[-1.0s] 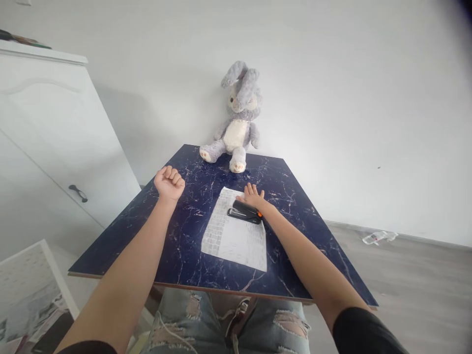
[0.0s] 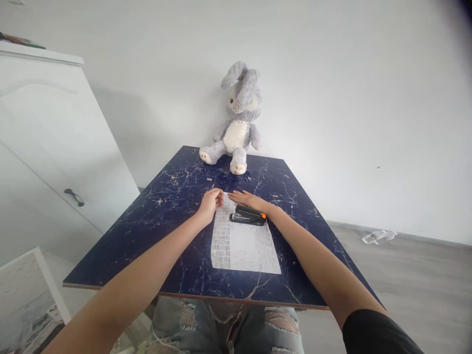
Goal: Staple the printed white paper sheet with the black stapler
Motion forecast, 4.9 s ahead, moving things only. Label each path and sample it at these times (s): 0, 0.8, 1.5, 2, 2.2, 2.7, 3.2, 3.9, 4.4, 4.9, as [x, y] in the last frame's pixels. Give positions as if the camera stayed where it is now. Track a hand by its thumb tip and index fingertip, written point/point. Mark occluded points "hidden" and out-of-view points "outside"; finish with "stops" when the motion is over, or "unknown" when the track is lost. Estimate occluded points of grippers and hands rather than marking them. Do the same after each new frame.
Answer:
black stapler with orange button: [249, 215] [251, 217] [252, 210] [245, 201] [249, 200] [250, 215] stops
small silver staple strip: [209, 180] [209, 180] [209, 180] [209, 180] [209, 180] [209, 180] hidden hidden hidden [223, 189]
left hand: [222, 192]/[222, 195] [227, 186]/[235, 199] [222, 184]/[229, 193] [234, 196]/[234, 196] [231, 194]/[228, 193] [245, 207]/[236, 198] [219, 185]/[218, 188] [208, 185]/[213, 178] [208, 188]/[217, 185] [221, 191]/[222, 186]
right hand: [236, 205]/[226, 199] [267, 220]/[254, 213] [254, 216]/[248, 207] [255, 209]/[243, 207] [259, 203]/[250, 197] [249, 214]/[249, 201] [267, 195]/[266, 190] [279, 201]/[272, 195] [274, 199]/[266, 196] [269, 202]/[262, 200]

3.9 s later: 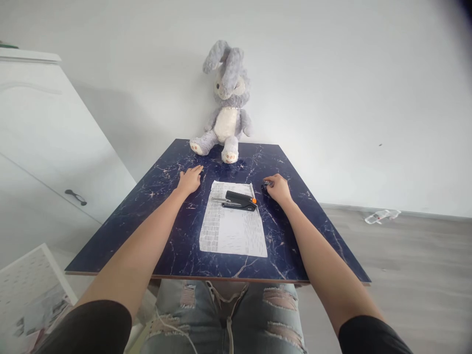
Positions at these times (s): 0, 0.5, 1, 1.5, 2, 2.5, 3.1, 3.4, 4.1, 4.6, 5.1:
black stapler with orange button: [240, 201] [240, 201] [240, 201] [240, 201] [240, 201] [240, 201] [240, 201] [240, 201] [239, 201] [240, 201] [247, 190]
small silver staple strip: hidden hidden [210, 178] [220, 192] hidden hidden hidden hidden hidden hidden hidden
left hand: [199, 176]/[204, 168] [199, 178]/[208, 175] [209, 180]/[210, 175] [222, 196]/[222, 191] [224, 203]/[225, 200] [226, 203]/[227, 200] [224, 204]/[225, 199] [219, 203]/[222, 199] [221, 202]/[222, 197] [226, 199]/[230, 197] [225, 197]/[222, 184]
right hand: [270, 186]/[263, 181] [264, 185]/[256, 182] [259, 187]/[252, 186] [258, 191]/[250, 190] [257, 192]/[248, 190] [257, 193]/[248, 190] [257, 193]/[248, 191] [252, 189]/[248, 187] [251, 206]/[246, 197] [251, 204]/[247, 196] [246, 195]/[245, 190]

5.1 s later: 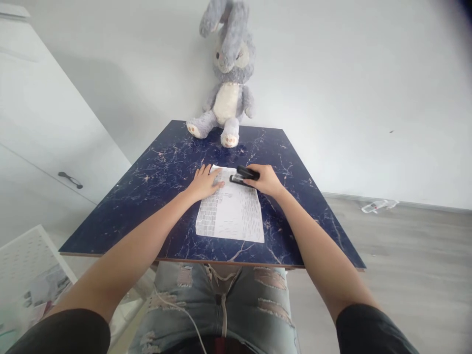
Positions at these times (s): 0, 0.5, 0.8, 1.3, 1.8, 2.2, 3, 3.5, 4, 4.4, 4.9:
black stapler with orange button: [246, 176] [265, 176] [265, 181] [265, 182] [265, 180] [265, 185] [263, 193] [255, 186] [250, 183] [251, 183] [268, 165]
printed white paper sheet: [231, 205] [228, 203] [227, 200] [227, 202] [227, 200] [228, 201] [226, 189] [230, 198] [232, 205] [230, 204] [226, 203]
left hand: [223, 183]/[220, 169] [218, 179]/[219, 172] [211, 173]/[215, 164] [216, 174]/[218, 160] [222, 176]/[224, 169] [219, 176]/[221, 168] [212, 170]/[215, 164] [219, 177]/[222, 167] [221, 182]/[223, 173] [218, 182]/[222, 173] [215, 181]/[214, 166]
right hand: [245, 181]/[244, 175] [264, 181]/[264, 176] [262, 187]/[261, 181] [265, 186]/[262, 179] [263, 184]/[260, 177] [264, 191]/[259, 187] [262, 199]/[257, 194] [250, 193]/[250, 190] [243, 173]/[241, 178] [240, 179]/[241, 180] [261, 167]/[266, 169]

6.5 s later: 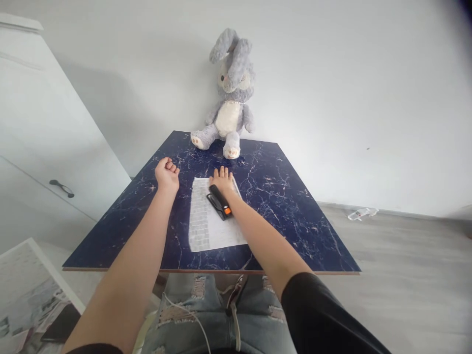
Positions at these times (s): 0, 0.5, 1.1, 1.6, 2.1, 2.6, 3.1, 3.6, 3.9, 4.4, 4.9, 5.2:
black stapler with orange button: [219, 202] [195, 200] [234, 201] [236, 201] [235, 201] [241, 196] [237, 188] [237, 188] [237, 187] [245, 200] stops
printed white paper sheet: [217, 213] [197, 212] [234, 214] [240, 210] stops
left hand: [170, 157]/[168, 162] [159, 154]/[158, 161] [219, 177]/[221, 178] [217, 176]/[222, 179] [214, 175]/[219, 177] [226, 178]/[228, 178] [231, 182]/[229, 178] [230, 183]/[228, 181] [231, 185]/[230, 182] [235, 183]/[233, 182] [228, 178]/[229, 180] [193, 172]/[192, 168]
right hand: [211, 177]/[217, 169] [194, 185]/[184, 180] [237, 188]/[230, 182] [242, 214]/[229, 191] [237, 210]/[229, 192] [238, 196]/[237, 193] [244, 191]/[231, 187] [240, 190]/[232, 189] [241, 190]/[232, 191] [237, 199]/[239, 193] [245, 184]/[239, 185] [269, 183]/[264, 182]

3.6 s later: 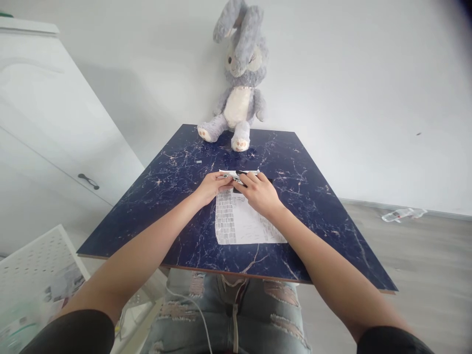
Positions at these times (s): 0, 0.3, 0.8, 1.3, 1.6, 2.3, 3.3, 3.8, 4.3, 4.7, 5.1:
black stapler with orange button: [243, 183] [243, 182] [251, 197] [253, 197] [252, 198] [252, 198] [249, 195] [249, 195] [250, 195] [253, 196] [256, 193]
left hand: [234, 178]/[233, 176] [235, 180]/[235, 177] [238, 178]/[237, 177] [229, 172]/[232, 174] [198, 166]/[197, 162] [202, 168]/[207, 167] [235, 188]/[238, 188] [237, 190]/[239, 190] [231, 189]/[238, 191] [233, 199]/[236, 189] [238, 187]/[236, 182]
right hand: [244, 185]/[237, 184] [246, 186]/[236, 186] [242, 195]/[245, 188] [249, 179]/[242, 180] [280, 177]/[275, 177] [265, 171]/[260, 173] [244, 197]/[244, 191] [244, 197]/[243, 191] [244, 197]/[245, 192] [247, 200]/[249, 197] [248, 194]/[251, 191]

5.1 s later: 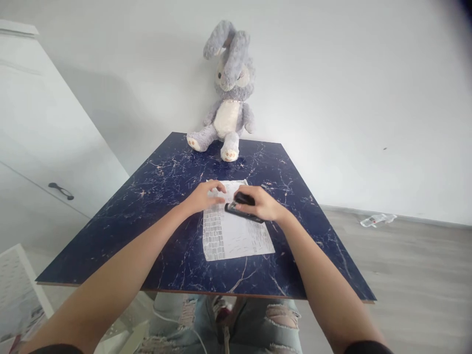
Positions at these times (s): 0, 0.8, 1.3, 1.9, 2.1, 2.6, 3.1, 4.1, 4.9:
black stapler with orange button: [244, 206] [259, 205] [258, 212] [255, 210] [257, 211] [261, 211] [252, 183] [224, 205] [257, 215]
printed white paper sheet: [234, 220] [232, 218] [228, 220] [228, 220] [228, 220] [228, 220] [228, 220] [228, 220] [261, 234]
left hand: [227, 200]/[225, 195] [227, 206]/[230, 194] [235, 218]/[238, 201] [238, 217]/[241, 199] [238, 217]/[241, 200] [235, 217]/[239, 199] [224, 187]/[224, 190] [214, 175]/[222, 185] [202, 169]/[208, 180]
right hand: [236, 208]/[239, 204] [253, 209]/[255, 207] [241, 197]/[245, 207] [241, 202]/[242, 208] [238, 203]/[241, 205] [261, 223]/[261, 214] [248, 187]/[254, 188] [236, 213]/[232, 209] [261, 225]/[263, 221]

